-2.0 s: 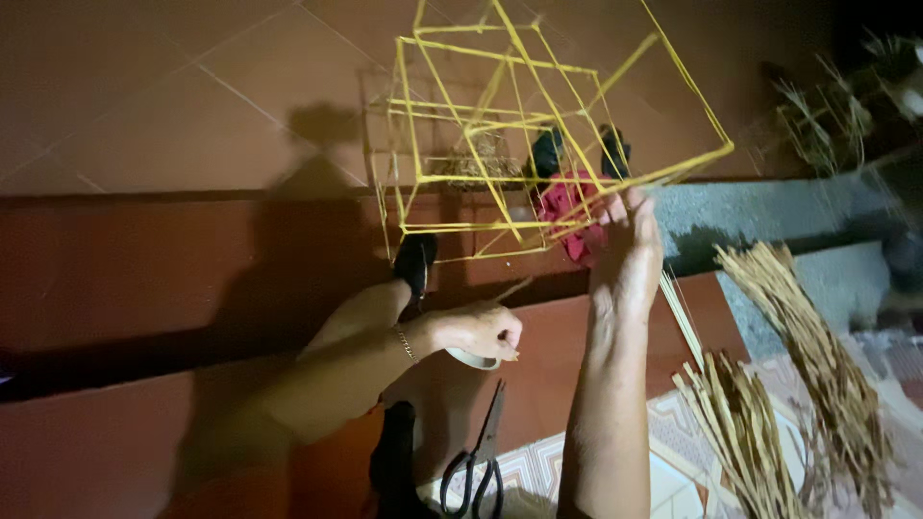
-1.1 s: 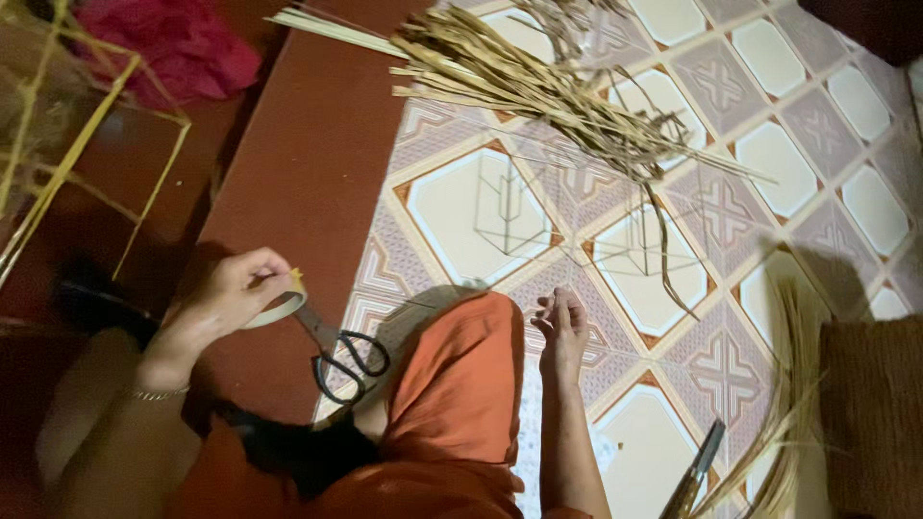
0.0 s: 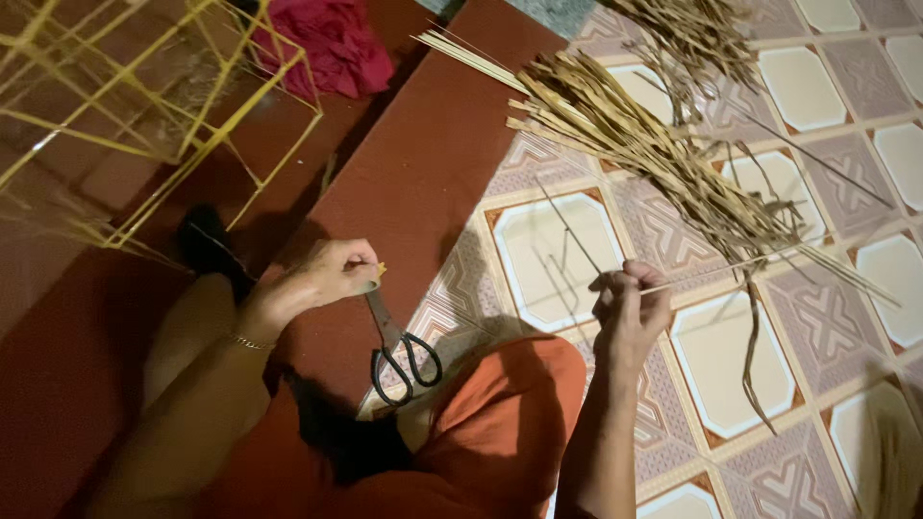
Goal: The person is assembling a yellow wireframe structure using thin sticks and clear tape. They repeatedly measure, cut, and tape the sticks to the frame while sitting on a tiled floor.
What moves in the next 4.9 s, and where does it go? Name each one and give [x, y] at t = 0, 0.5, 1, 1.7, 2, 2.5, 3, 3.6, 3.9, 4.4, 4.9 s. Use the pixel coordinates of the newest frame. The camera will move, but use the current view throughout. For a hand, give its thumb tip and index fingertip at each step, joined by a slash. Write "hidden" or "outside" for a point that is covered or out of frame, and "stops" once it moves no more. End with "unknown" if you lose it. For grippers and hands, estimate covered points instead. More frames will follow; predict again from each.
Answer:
small house-shaped bamboo stick frame: [649, 245] [467, 206] [469, 194] [448, 194] [433, 221] [433, 231] [436, 238] [458, 139] [469, 147] stops
roll of yellow tape: [361, 280] [350, 294] [356, 286] [355, 246] [333, 235] [330, 251] [335, 225] [336, 127] [333, 209] [445, 261] [462, 275]
left hand: [376, 270]/[373, 266] [360, 278]/[356, 276] [374, 272]/[369, 267] [343, 210]/[347, 208] [307, 197]/[314, 195] [299, 208]/[305, 206] [300, 159]/[323, 162] [303, 57]/[317, 64] [308, 154]/[326, 162] [449, 261]/[457, 252] [471, 290]/[482, 266]
right hand: [629, 267]/[635, 260] [585, 238]/[529, 246] [536, 252]/[495, 269] [550, 265]/[521, 253] [543, 270]/[539, 259] [559, 264]/[551, 265] [585, 213]/[564, 207] [579, 178]/[562, 167] [593, 156]/[573, 146] [518, 261]/[511, 250] [503, 272]/[506, 273]

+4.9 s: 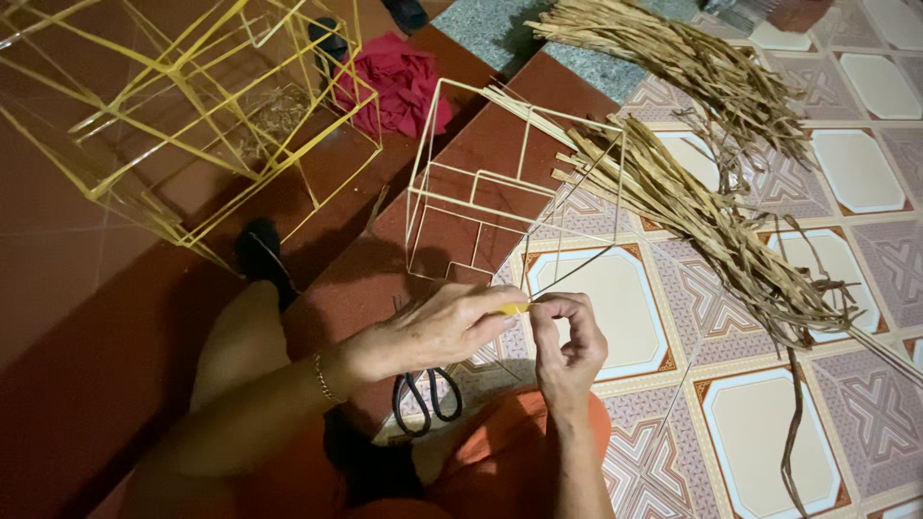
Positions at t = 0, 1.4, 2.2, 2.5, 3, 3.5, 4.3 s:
roll of yellow tape: [502, 310] [535, 261] [420, 205] [394, 198] [391, 179] [414, 191] [368, 212]
left hand: [509, 324]/[521, 303] [545, 268]/[547, 265] [418, 188]/[416, 197] [409, 187]/[393, 189] [415, 188]/[389, 176] [433, 198]/[430, 189] [456, 226]/[444, 233]
right hand: [540, 311]/[542, 313] [624, 249]/[622, 254] [630, 245]/[631, 253] [630, 249]/[633, 254] [635, 245]/[634, 251] [632, 248]/[622, 239] [627, 220]/[633, 218]

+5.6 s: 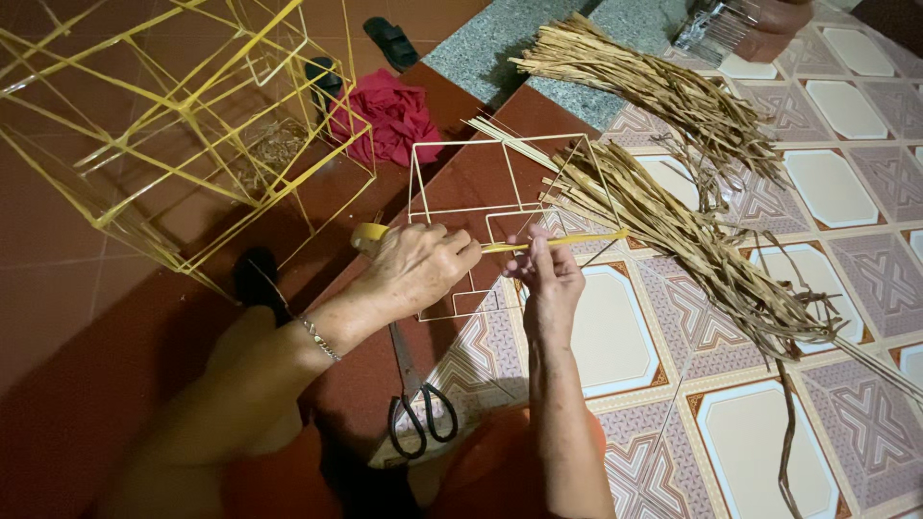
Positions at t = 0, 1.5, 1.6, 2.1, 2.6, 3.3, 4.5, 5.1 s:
small house-shaped bamboo stick frame: [512, 226] [515, 233] [512, 231] [506, 233] [500, 233] [494, 228] [509, 218] [497, 263]
roll of yellow tape: [371, 238] [374, 254] [370, 255] [368, 261] [383, 275] [404, 296] [506, 251] [562, 326]
left hand: [457, 254]/[462, 250] [471, 279]/[455, 277] [467, 271]/[451, 277] [473, 278]/[456, 277] [468, 279]/[447, 274] [406, 285]/[411, 279] [465, 274]/[485, 270] [550, 327]/[560, 324]
right hand: [541, 239]/[530, 231] [637, 234]/[612, 234] [628, 243]/[598, 239] [501, 270]/[489, 251] [475, 271]/[487, 266] [488, 262]/[498, 247] [592, 190]/[579, 198] [643, 319]/[628, 334]

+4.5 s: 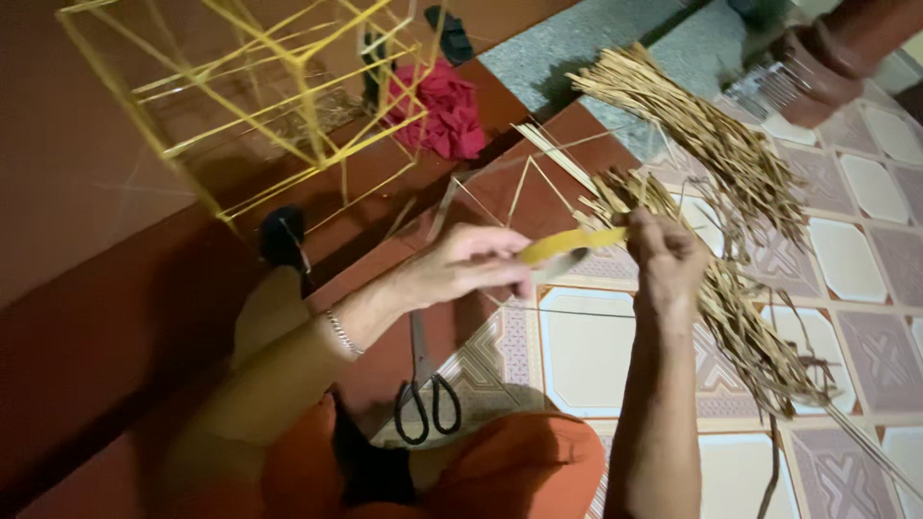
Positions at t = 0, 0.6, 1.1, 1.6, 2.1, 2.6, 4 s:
small house-shaped bamboo stick frame: [555, 223] [527, 265] [528, 280] [521, 275] [523, 263] [523, 266] [556, 262]
roll of yellow tape: [552, 255] [584, 337] [516, 324] [423, 278] [384, 242] [387, 243] hidden
left hand: [518, 270]/[534, 269] [578, 337]/[586, 335] [539, 312]/[525, 318] [434, 251]/[420, 267] [413, 252]/[379, 248] [413, 255]/[374, 236] [443, 276]/[447, 277]
right hand: [644, 211]/[629, 216] [660, 345]/[643, 357] [623, 362]/[615, 357] [626, 350]/[621, 343] [624, 336]/[619, 329] [627, 335]/[620, 329] [510, 290]/[511, 282]

